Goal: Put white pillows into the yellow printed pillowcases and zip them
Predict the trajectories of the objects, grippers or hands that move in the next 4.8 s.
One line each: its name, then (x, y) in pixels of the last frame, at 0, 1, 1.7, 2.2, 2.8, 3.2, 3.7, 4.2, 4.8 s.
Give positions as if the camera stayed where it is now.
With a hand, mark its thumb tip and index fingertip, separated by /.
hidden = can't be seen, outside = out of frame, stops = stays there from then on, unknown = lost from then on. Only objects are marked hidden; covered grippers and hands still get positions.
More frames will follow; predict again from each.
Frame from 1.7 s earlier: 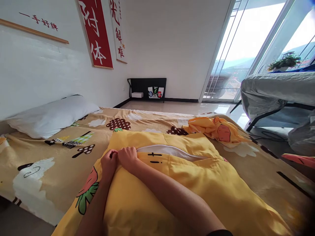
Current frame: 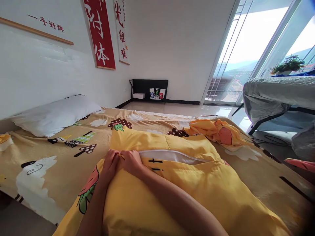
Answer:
pillow in yellow rabbit-print pillowcase: (165, 185) (166, 183) (171, 183) (169, 182) (170, 182) (167, 182) (167, 182) (167, 182) (169, 183)
left hand: (118, 154)/(120, 156) (118, 153)/(117, 155) (202, 169)/(203, 164) (215, 164)/(214, 166) (220, 167)/(215, 171) (216, 168)/(217, 171) (217, 165)/(213, 166) (215, 165)/(212, 166) (206, 160)/(203, 164)
right hand: (120, 156)/(121, 158) (209, 164)/(208, 164) (221, 166)/(217, 171) (224, 168)/(222, 173) (225, 168)/(223, 174) (223, 162)/(222, 166) (219, 165)/(218, 169) (216, 166)/(220, 171) (222, 165)/(222, 169)

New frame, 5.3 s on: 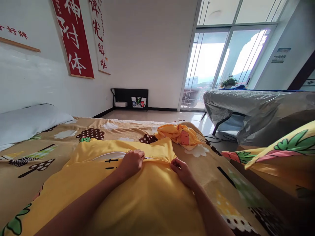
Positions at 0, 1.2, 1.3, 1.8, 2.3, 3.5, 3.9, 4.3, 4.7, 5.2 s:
left hand: (143, 156)/(142, 162) (116, 156)/(114, 163) (111, 156)/(109, 162) (83, 157)/(81, 163) (73, 158)/(71, 164) (76, 168)/(73, 172) (75, 167)/(75, 169) (73, 163)/(72, 162) (71, 160)/(71, 160) (67, 160)/(67, 161)
right hand: (169, 164)/(172, 168) (129, 161)/(130, 165) (128, 161)/(129, 165) (128, 161)/(130, 166) (128, 162)/(130, 166) (120, 170)/(110, 166) (118, 171)/(109, 168) (116, 173)/(109, 170) (115, 174)/(110, 170) (119, 171)/(114, 168)

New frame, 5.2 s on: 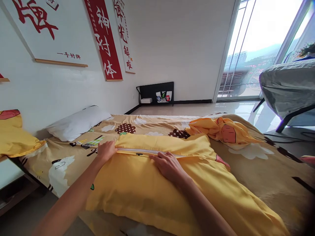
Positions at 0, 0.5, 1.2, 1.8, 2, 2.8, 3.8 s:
left hand: (113, 148)/(113, 148) (118, 156)/(122, 149) (123, 149)/(124, 151) (144, 162)/(145, 151) (130, 158)/(132, 151) (121, 159)/(120, 152) (120, 159)/(120, 153)
right hand: (154, 162)/(149, 158) (167, 150)/(168, 149) (178, 154)/(176, 154) (165, 171)/(163, 160) (173, 169)/(172, 158) (198, 171)/(200, 162) (198, 173)/(200, 163)

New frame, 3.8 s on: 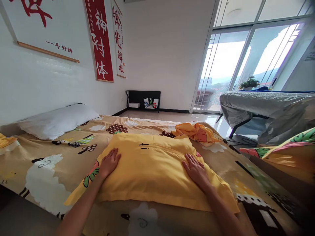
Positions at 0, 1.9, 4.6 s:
left hand: (119, 154)/(117, 149) (122, 132)/(119, 131) (112, 163)/(113, 154)
right hand: (184, 162)/(185, 155) (186, 145)/(184, 145) unknown

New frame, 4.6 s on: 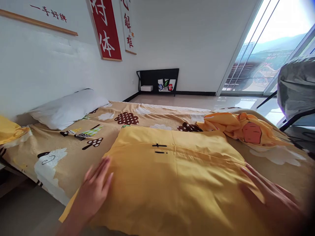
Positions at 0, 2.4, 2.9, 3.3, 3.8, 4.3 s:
pillow in yellow rabbit-print pillowcase: (172, 173) (194, 79) (184, 143) (179, 176) stops
left hand: (113, 174)/(115, 158) (70, 52)/(72, 62) (87, 147)/(83, 146) (139, 127)/(141, 125) (159, 158)/(162, 147) (129, 190)/(132, 172)

